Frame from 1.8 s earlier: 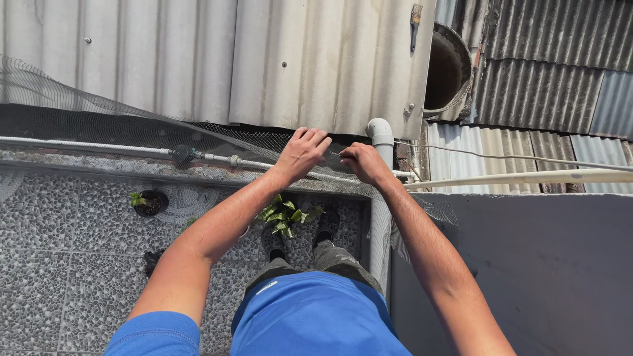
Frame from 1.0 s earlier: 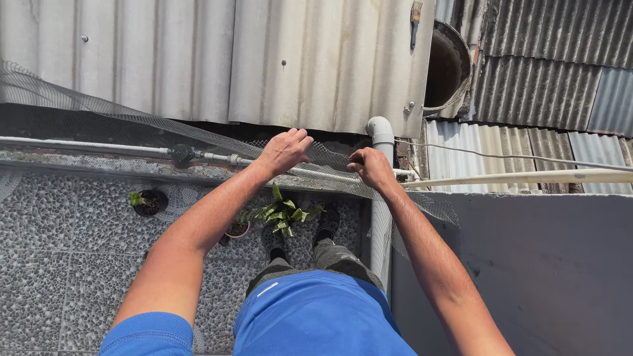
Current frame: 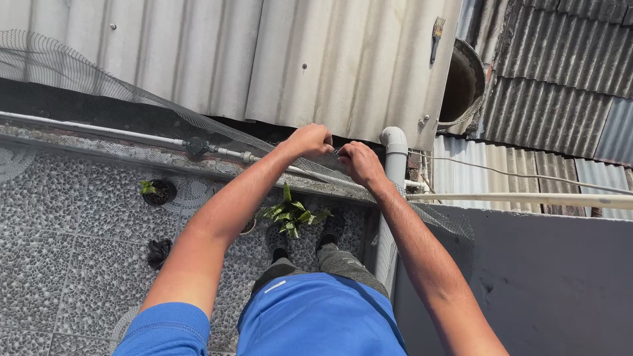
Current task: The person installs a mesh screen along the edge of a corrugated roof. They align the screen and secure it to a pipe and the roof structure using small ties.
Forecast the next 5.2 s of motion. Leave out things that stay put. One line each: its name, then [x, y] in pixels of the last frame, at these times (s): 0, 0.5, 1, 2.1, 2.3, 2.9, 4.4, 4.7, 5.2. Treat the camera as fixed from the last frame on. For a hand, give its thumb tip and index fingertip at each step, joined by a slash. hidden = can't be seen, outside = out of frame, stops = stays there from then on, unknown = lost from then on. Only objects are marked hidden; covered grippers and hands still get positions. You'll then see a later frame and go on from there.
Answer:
gray mesh screen: [252, 141] [244, 143] [243, 145] [243, 143] [243, 141] [243, 139] [227, 129] [229, 128] [237, 131]
left hand: [331, 151]/[328, 150] [315, 147]/[311, 153] [312, 148]/[310, 155] [311, 142]/[306, 148] [311, 142]/[308, 146] [305, 143]/[306, 142] [286, 132]/[285, 136] [285, 132]/[284, 137] [302, 155]/[298, 145]
right hand: [340, 160]/[340, 155] [330, 161]/[329, 148] [328, 159]/[327, 155] [321, 157]/[320, 148] [323, 156]/[323, 152] [326, 150]/[327, 147] [301, 150]/[301, 132] [303, 148]/[304, 139] [335, 157]/[336, 149]

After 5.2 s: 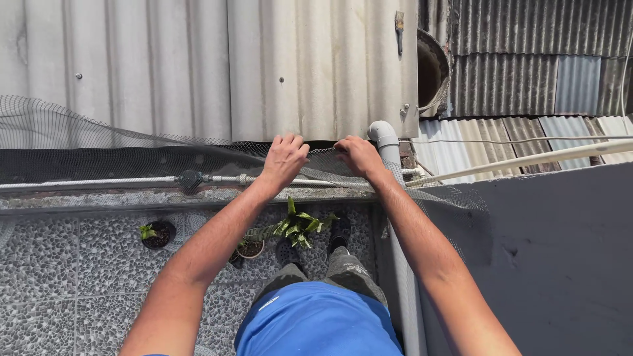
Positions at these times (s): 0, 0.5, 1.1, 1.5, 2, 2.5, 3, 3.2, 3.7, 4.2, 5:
gray mesh screen: [237, 153] [246, 157] [242, 163] [208, 185] [188, 187] [193, 157] [203, 147] [203, 147] [169, 141] [166, 149] [172, 147]
left hand: [306, 163]/[301, 154] [306, 157]/[304, 154] [303, 164]/[298, 152] [201, 258]/[193, 240] [186, 264]/[186, 254] [253, 162]/[254, 154] [264, 143]/[265, 139] [265, 143]/[264, 143] [228, 142]/[221, 129] [230, 139]/[230, 141] [228, 140]/[227, 143]
right hand: [337, 158]/[336, 150] [340, 157]/[341, 151] [342, 156]/[339, 150] [293, 191]/[292, 176] [271, 223]/[271, 212] [266, 156]/[270, 144] [271, 151]/[273, 137] [272, 150]/[274, 140] [269, 152]/[266, 135] [233, 157]/[235, 144] [240, 151]/[239, 142]

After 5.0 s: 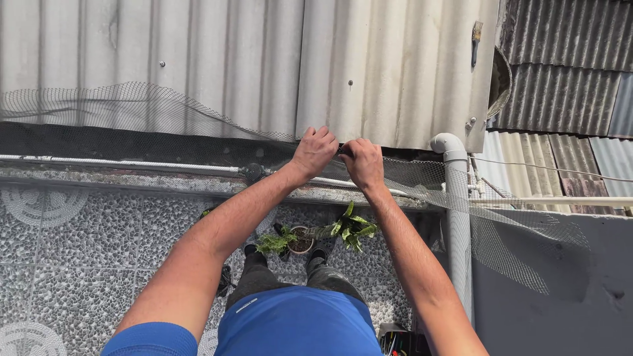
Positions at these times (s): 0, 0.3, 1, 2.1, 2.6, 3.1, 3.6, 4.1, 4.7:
gray mesh screen: [279, 148] [273, 147] [255, 145] [239, 141] [232, 133] [232, 136] [235, 137] [220, 132] [207, 125]
left hand: [331, 146]/[330, 149] [322, 146]/[324, 148] [304, 140]/[303, 142] [297, 139]/[295, 140] [289, 129]/[285, 136] [285, 128]/[285, 126] [287, 137]/[284, 140] [270, 132]/[272, 130] [265, 123]/[258, 127]
right hand: [341, 157]/[343, 150] [338, 153]/[338, 147] [318, 152]/[320, 141] [318, 144]/[314, 142] [298, 151]/[295, 136] [298, 144]/[298, 137] [299, 147]/[299, 141] [285, 144]/[284, 130] [280, 141]/[279, 128]

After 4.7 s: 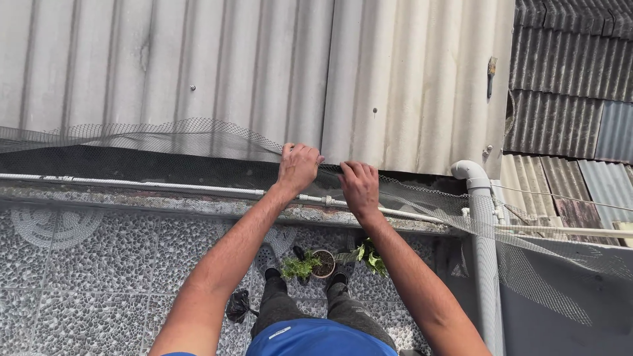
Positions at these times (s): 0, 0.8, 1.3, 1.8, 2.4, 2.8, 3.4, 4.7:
gray mesh screen: [269, 158] [274, 163] [254, 157] [254, 159] [248, 160] [249, 161] [236, 159] [209, 160]
left hand: [326, 157]/[315, 160] [327, 161]/[323, 165] [314, 159]/[304, 162] [314, 157]/[306, 165] [306, 155]/[297, 160] [304, 155]/[297, 157] [288, 158]/[285, 158] [269, 146]/[262, 150]
right hand: [339, 175]/[340, 163] [336, 179]/[336, 174] [326, 176]/[328, 161] [316, 174]/[316, 165] [312, 172]/[316, 160] [303, 175]/[304, 165] [304, 172]/[307, 165] [291, 163]/[292, 148]

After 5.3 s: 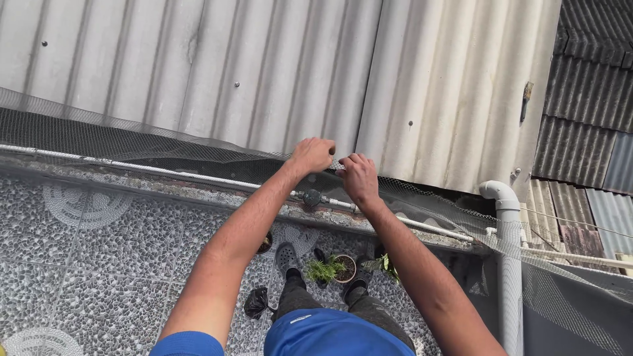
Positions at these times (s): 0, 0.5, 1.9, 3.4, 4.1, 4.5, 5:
gray mesh screen: [277, 158] [277, 157] [340, 172] [356, 178] [339, 202] [321, 188] [276, 152]
left hand: [328, 153]/[332, 155] [330, 156]/[331, 157] [330, 162]/[328, 163] [327, 165]/[327, 160] [260, 264]/[254, 249] [237, 252]/[236, 240] [253, 181]/[258, 176]
right hand: [336, 173]/[340, 164] [338, 168]/[342, 162] [395, 187]/[401, 173] [407, 185]/[408, 180] [393, 222]/[400, 212] [349, 241]/[351, 230] [311, 198]/[316, 188]

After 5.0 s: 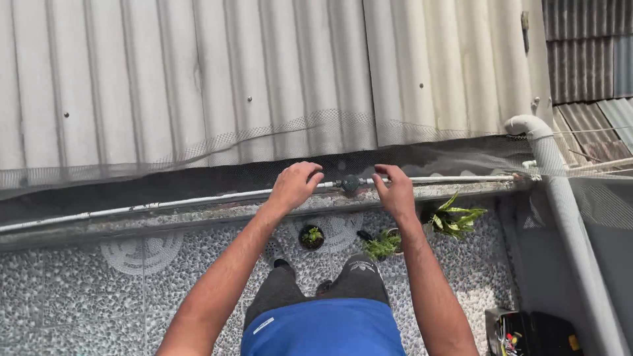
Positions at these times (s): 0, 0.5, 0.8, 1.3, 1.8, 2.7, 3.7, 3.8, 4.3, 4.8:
gray mesh screen: [331, 143] [334, 136] [348, 131] [348, 136] [356, 134] [345, 150] [342, 155] [341, 154] [336, 151] [337, 150]
left hand: [321, 174]/[322, 169] [385, 142]/[386, 132] [389, 135]/[389, 132] [388, 133]/[388, 135] [356, 123]/[348, 123] [354, 127]/[350, 128] [353, 130]/[348, 127] [351, 125]/[347, 124] [336, 122]/[337, 131] [337, 127]/[337, 135]
right hand: [373, 176]/[375, 166] [399, 139]/[402, 128] [398, 136]/[398, 128] [397, 138]/[401, 136] [380, 137]/[383, 125] [363, 139]/[363, 137] [357, 140]/[358, 138] [357, 137]/[357, 135] [343, 136]/[343, 123] [345, 138]/[345, 133]

